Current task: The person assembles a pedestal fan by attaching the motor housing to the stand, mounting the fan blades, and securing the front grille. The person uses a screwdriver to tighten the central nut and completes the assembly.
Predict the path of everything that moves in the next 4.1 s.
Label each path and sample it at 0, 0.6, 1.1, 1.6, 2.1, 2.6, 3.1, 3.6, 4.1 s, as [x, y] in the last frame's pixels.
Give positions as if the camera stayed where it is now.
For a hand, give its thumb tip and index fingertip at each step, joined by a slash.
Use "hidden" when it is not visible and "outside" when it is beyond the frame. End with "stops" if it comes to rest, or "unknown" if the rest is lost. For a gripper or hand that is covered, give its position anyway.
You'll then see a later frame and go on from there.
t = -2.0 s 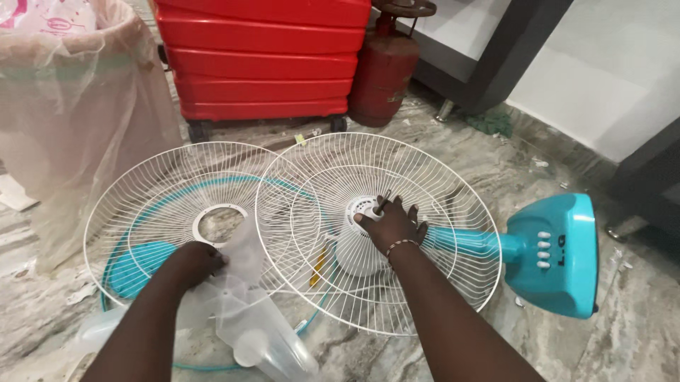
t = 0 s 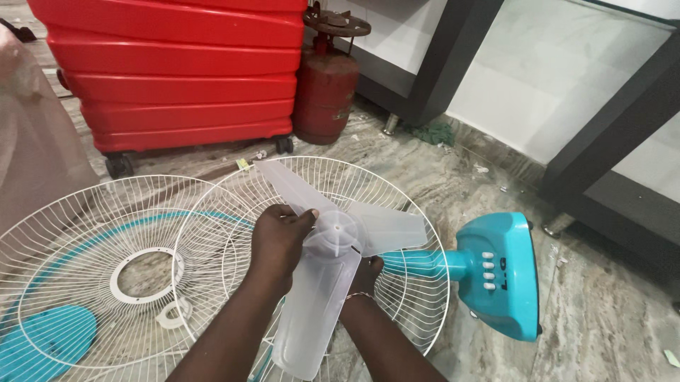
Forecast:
translucent three-blade fan propeller: [336, 230] [332, 219] [334, 226] [322, 214] [326, 219] [332, 234] [349, 235] [324, 228] [327, 222]
white wire rear fan grille: [313, 260] [315, 261] [314, 261] [311, 261] [311, 260] [312, 260] [325, 271] [306, 259] [306, 259]
left hand: [315, 213]/[306, 213] [308, 206]/[303, 206] [308, 213]/[315, 223] [295, 207]/[303, 222] [302, 204]/[304, 216] [315, 211]/[303, 219] [338, 213]/[322, 212] [318, 210]/[302, 206] [317, 214]/[303, 203]
right hand: [321, 265]/[338, 236] [321, 262]/[335, 242] [319, 265]/[333, 245] [314, 266]/[326, 233] [319, 261]/[330, 243] [314, 250]/[320, 238] [336, 302]/[340, 270] [324, 243]/[328, 223] [331, 231]/[328, 212]

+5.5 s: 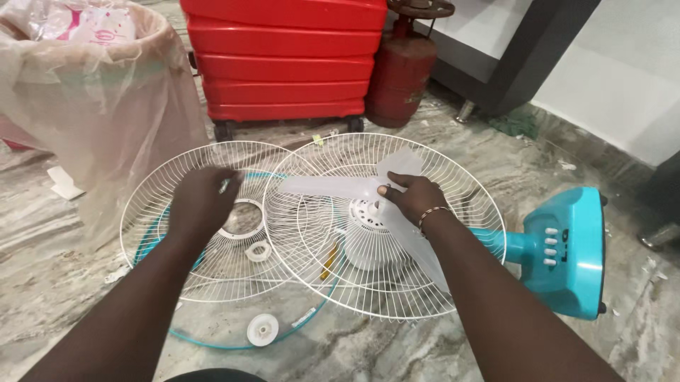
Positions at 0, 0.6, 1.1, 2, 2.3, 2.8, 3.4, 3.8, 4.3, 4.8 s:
translucent three-blade fan propeller: [387, 191] [382, 185] [385, 186] [411, 184] [424, 187] [433, 191] [433, 190] [437, 194] [437, 203] [439, 164]
white wire rear fan grille: [377, 219] [377, 219] [377, 219] [390, 212] [403, 211] [414, 214] [414, 215] [416, 213] [418, 227] [420, 217]
teal fan stand with white motor: [547, 249] [547, 249] [547, 249] [574, 278] [571, 277] [589, 282] [582, 283] [580, 284] [584, 283] [590, 287]
left hand: [242, 180]/[236, 177] [256, 269]/[259, 256] [267, 269]/[271, 245] [258, 267]/[262, 255] [275, 194]/[276, 199] [333, 208]/[315, 171] [336, 202]/[320, 169] [337, 200]/[320, 170] [332, 197]/[317, 171] [339, 195]/[320, 171]
right hand: [380, 192]/[392, 176] [378, 185]/[393, 173] [377, 185]/[393, 172] [404, 186]/[411, 175] [421, 186]/[425, 176] [433, 198]/[436, 185] [432, 199]/[447, 183] [425, 224]/[453, 197] [436, 234]/[451, 179] [453, 185]/[463, 153]

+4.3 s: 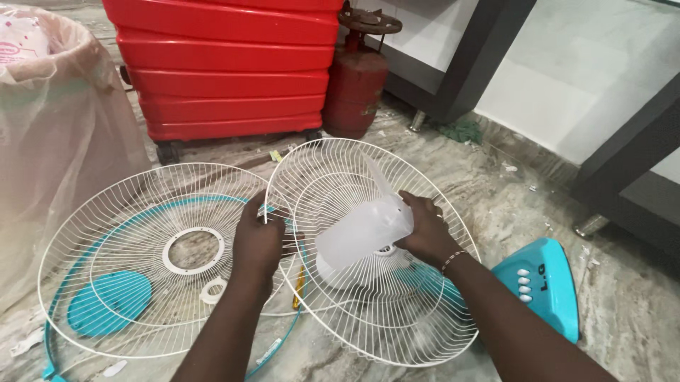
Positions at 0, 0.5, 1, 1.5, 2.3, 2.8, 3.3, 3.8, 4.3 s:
translucent three-blade fan propeller: [391, 214] [389, 176] [259, 183] [136, 226] [185, 251] [193, 243] stops
white wire rear fan grille: [372, 244] [374, 233] [380, 216] [391, 195] [381, 202] [384, 205] [378, 215] [376, 218] [369, 222]
teal fan stand with white motor: [526, 289] [533, 293] [514, 302] [510, 269] [505, 278] [513, 286] [519, 295] [526, 290] [513, 289]
white plastic lock ring nut: [214, 291] [214, 291] [214, 291] [214, 291] [214, 291] [230, 277] [373, 164] [388, 199] [394, 202]
left hand: [284, 219]/[267, 192] [291, 216]/[269, 191] [277, 205]/[275, 182] [112, 234]/[123, 226] [217, 290]/[210, 261] [233, 279]/[222, 274] [365, 185]/[351, 171] [375, 214]/[366, 206] [382, 220]/[379, 178]
right hand: [394, 244]/[403, 188] [404, 196]/[411, 164] [275, 210]/[286, 171] [330, 240]/[334, 202] [338, 243]/[327, 218] [334, 259]/[325, 230] [320, 287]/[312, 265] [335, 310]/[323, 301] [356, 275]/[379, 224]

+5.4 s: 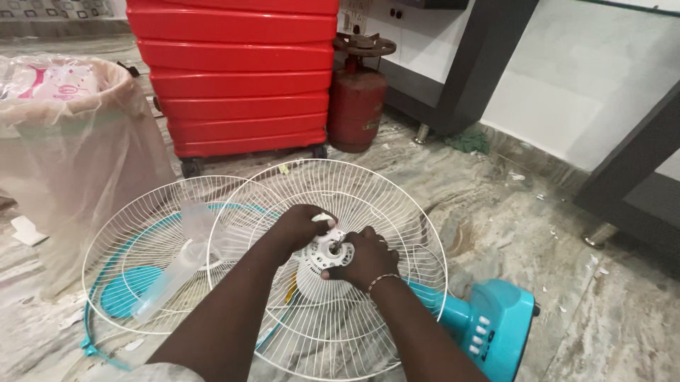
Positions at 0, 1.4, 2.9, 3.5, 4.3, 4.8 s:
teal fan stand with white motor: [486, 329] [459, 296] [459, 296] [470, 323] [481, 326] [481, 326]
white plastic lock ring nut: [323, 220] [330, 229] [334, 236] [328, 229] hidden hidden
left hand: [333, 225]/[332, 226] [342, 230]/[339, 232] [337, 228]/[329, 225] [340, 228]/[328, 231] [248, 224]/[228, 202] [228, 194]/[224, 190]
right hand: [321, 279]/[344, 246] [318, 282]/[336, 236] [326, 260]/[348, 234] [326, 270]/[358, 240] [316, 267]/[340, 231] [317, 261]/[342, 229]

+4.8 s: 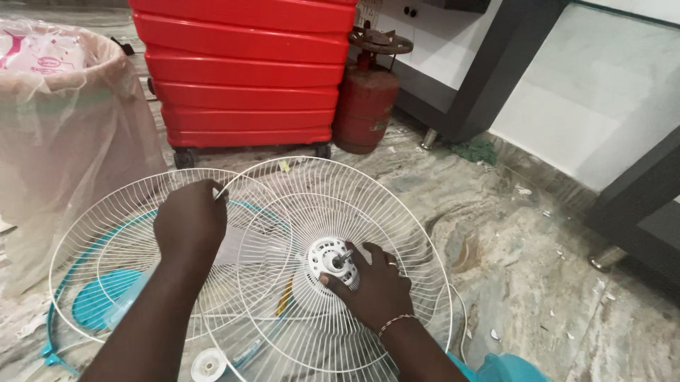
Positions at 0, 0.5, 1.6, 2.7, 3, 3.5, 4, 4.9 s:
white wire rear fan grille: [331, 265] [344, 256] [330, 273] [325, 274] [327, 272] [328, 281] stops
teal fan stand with white motor: [508, 370] [510, 358] outside stops
white plastic lock ring nut: hidden hidden hidden hidden hidden hidden [336, 224] [339, 260]
left hand: [224, 197]/[219, 192] [254, 178]/[253, 174] [250, 184]/[247, 184] [231, 200]/[233, 198] [299, 212]/[312, 200] [321, 263]/[336, 246] [340, 227]/[336, 217] [343, 277]/[334, 247]
right hand: [321, 282]/[350, 245] [332, 282]/[363, 251] [337, 265]/[338, 263] [326, 279]/[330, 257] [323, 288]/[335, 259] [340, 310]/[345, 249] [339, 306]/[345, 253] [339, 304]/[349, 243]

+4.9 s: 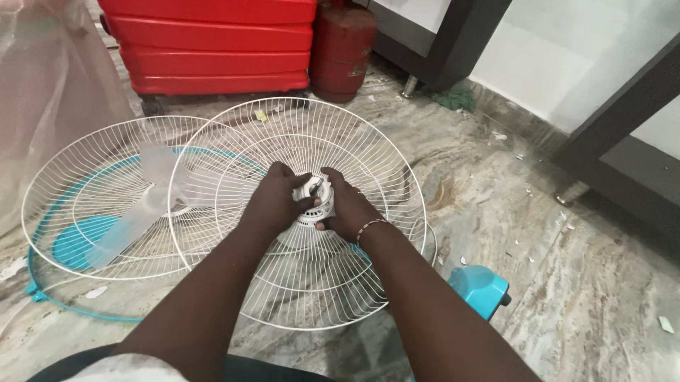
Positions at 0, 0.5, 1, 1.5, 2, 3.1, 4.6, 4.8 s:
left hand: [319, 204]/[309, 178] [316, 212]/[313, 178] [304, 207]/[314, 181] [307, 209]/[304, 180] [299, 208]/[305, 171] [306, 212]/[296, 185] [305, 213]/[293, 181] [303, 212]/[293, 179]
right hand: [316, 231]/[325, 173] [319, 233]/[324, 189] [318, 233]/[327, 184] [314, 236]/[323, 186] [315, 235]/[329, 209] [315, 235]/[329, 200] [312, 231]/[326, 196] [312, 232]/[324, 206]

